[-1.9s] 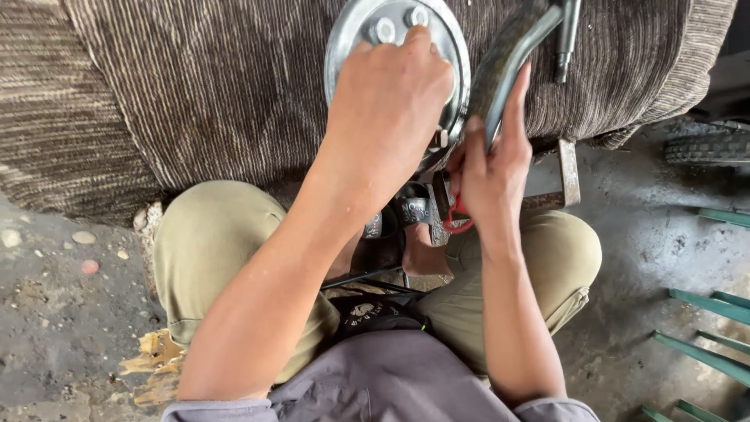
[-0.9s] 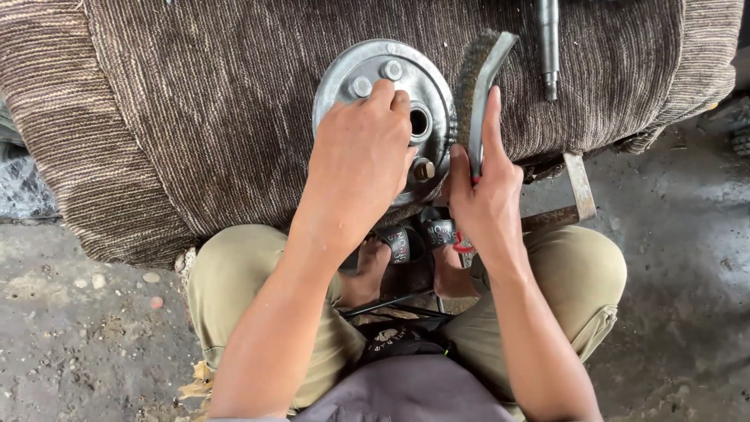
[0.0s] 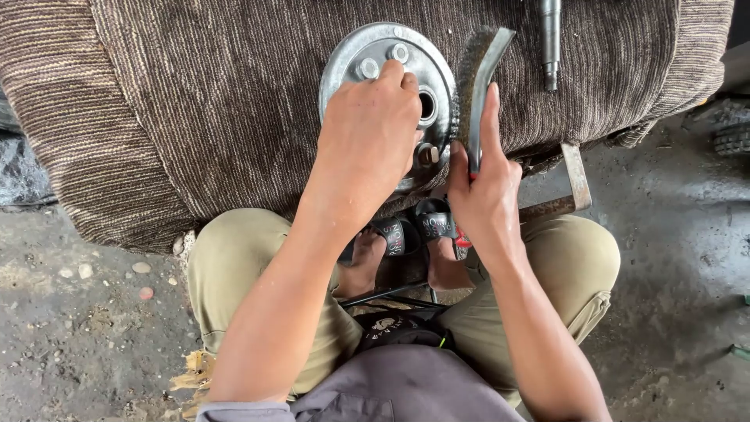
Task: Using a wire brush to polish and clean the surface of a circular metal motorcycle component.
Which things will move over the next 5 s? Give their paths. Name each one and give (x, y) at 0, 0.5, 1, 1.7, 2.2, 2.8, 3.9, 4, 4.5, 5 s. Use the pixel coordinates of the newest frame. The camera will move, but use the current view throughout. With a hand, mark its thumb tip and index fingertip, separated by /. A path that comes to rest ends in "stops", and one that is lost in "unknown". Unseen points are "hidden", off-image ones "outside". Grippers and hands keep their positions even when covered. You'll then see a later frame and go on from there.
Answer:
wire brush with red handle: (475, 136) (481, 87) (464, 151) (475, 134) (481, 96) (468, 151) (471, 140) (478, 121) (474, 134) (481, 94)
left hand: (418, 127)/(403, 104) (407, 116)/(400, 119) (414, 124)/(402, 112) (403, 119)/(400, 121) (400, 115)/(401, 117) (397, 122)/(400, 116) stops
right hand: (460, 148)/(499, 88) (464, 100)/(507, 40) (454, 169)/(491, 108) (459, 146)/(498, 89) (464, 103)/(506, 49) (453, 163)/(493, 106) (458, 150)/(499, 95) (463, 129)/(507, 78) (460, 143)/(502, 90) (466, 100)/(512, 48)

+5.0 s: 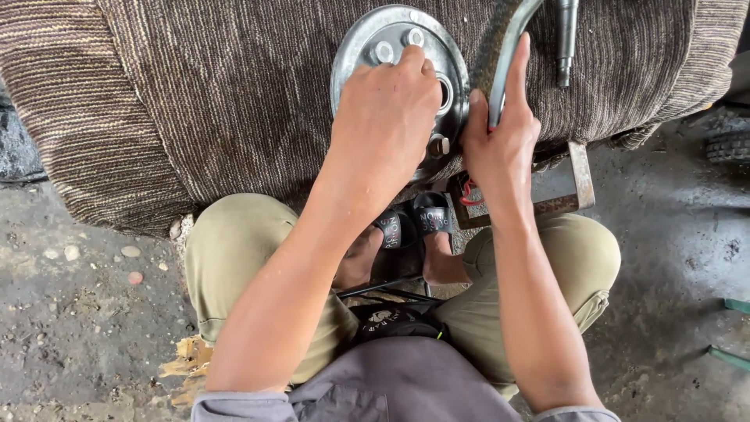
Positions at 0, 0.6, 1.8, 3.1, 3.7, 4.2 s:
wire brush with red handle: (497, 87) (479, 139) (496, 101) (488, 136) (476, 153) (495, 104)
right hand: (481, 92)/(533, 40) (465, 151)/(510, 96) (477, 110)/(526, 57) (468, 144)/(517, 93) (460, 167)/(503, 110) (477, 113)/(529, 63)

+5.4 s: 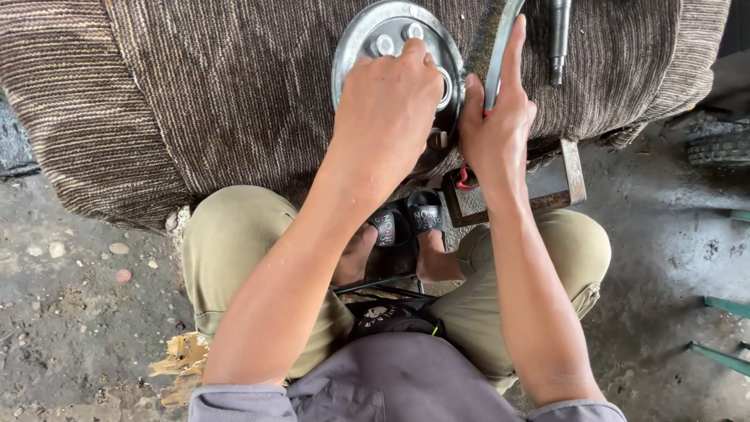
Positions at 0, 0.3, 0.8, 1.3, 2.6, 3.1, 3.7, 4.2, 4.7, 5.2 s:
wire brush with red handle: (493, 68) (485, 116) (485, 124) (493, 73) (471, 144) (492, 83) (479, 144) (494, 65) (476, 141) (484, 139)
left hand: (404, 104)/(419, 103) (405, 99)/(417, 106) (401, 103)/(416, 106) (404, 100)/(418, 104) (401, 99)/(415, 101) (400, 103)/(416, 93) (421, 102)/(415, 99) (413, 99)/(413, 102) (423, 103)/(414, 95) (421, 105)/(414, 97)
right hand: (477, 77)/(531, 22) (467, 128)/(518, 78) (468, 131)/(515, 82) (474, 84)/(527, 30) (457, 160)/(499, 105) (475, 93)/(523, 39) (461, 158)/(505, 101) (474, 74)/(526, 17) (461, 157)/(506, 101) (478, 157)/(509, 104)

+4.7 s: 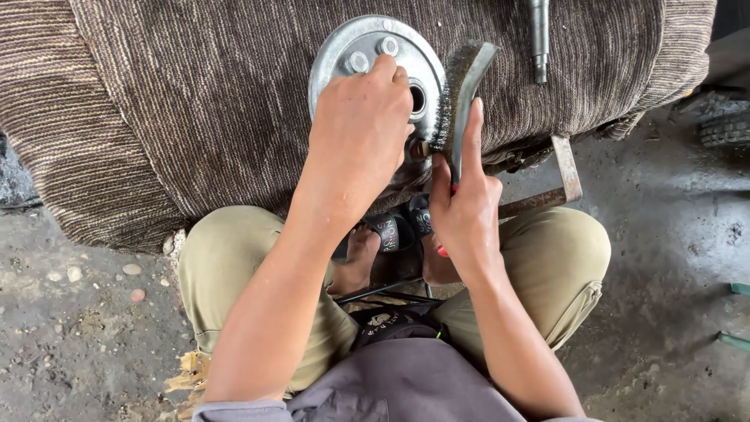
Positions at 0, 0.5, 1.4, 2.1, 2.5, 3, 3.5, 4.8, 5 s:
wire brush with red handle: (457, 148) (463, 146) (471, 119) (465, 196) (481, 192) (472, 205) (462, 165) (456, 94) (464, 102)
left hand: (401, 114)/(391, 107) (399, 116)/(391, 109) (385, 113)/(391, 106) (379, 110)/(390, 113) (373, 115)/(390, 120) (378, 116)/(389, 120) (380, 113)/(391, 106) (406, 119)/(394, 89) (417, 132)/(394, 88)
right hand: (444, 164)/(482, 106) (459, 164)/(485, 109) (468, 129)/(484, 69) (454, 203)/(472, 149) (487, 235)/(484, 182) (482, 237)/(484, 188) (470, 203)/(473, 147) (467, 147)/(461, 88) (481, 149)/(472, 89)

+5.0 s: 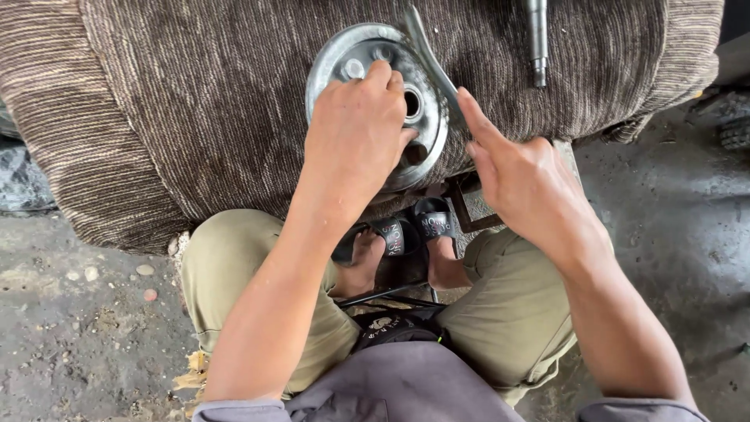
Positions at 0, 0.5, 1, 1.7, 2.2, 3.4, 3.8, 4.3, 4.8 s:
wire brush with red handle: (457, 105) (453, 87) (450, 94) (453, 104) (461, 142) (483, 141) (488, 140) (490, 132) (467, 95)
right hand: (475, 152)/(465, 92) (475, 135)/(457, 74) (471, 143)/(459, 84) (472, 155)/(463, 94) (464, 193)/(470, 130) (501, 198)/(492, 137) (510, 191)/(496, 133) (518, 179)/(496, 122) (497, 146)/(469, 93)

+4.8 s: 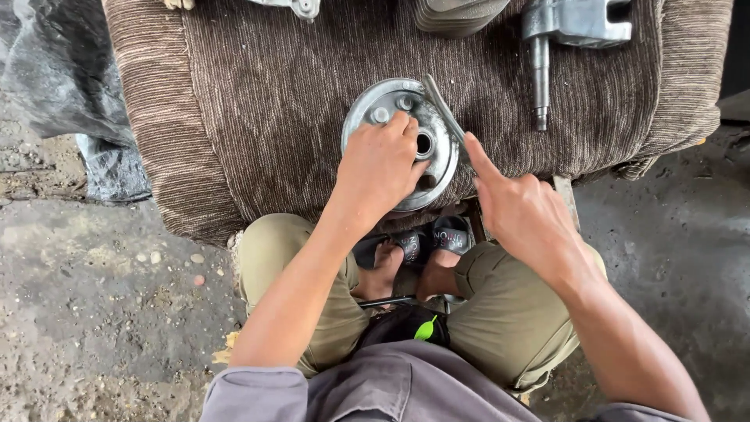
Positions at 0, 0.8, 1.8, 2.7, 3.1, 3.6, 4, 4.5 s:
wire brush with red handle: (464, 143) (487, 190) (473, 167) (476, 184) (479, 212) (475, 191) (474, 193) (458, 146)
right hand: (484, 184)/(467, 140) (496, 229)/(493, 181) (478, 204)/(480, 156) (479, 215)/(483, 171) (484, 246)/(487, 201) (479, 224)/(484, 178) (480, 226)/(484, 180) (469, 183)/(466, 134)

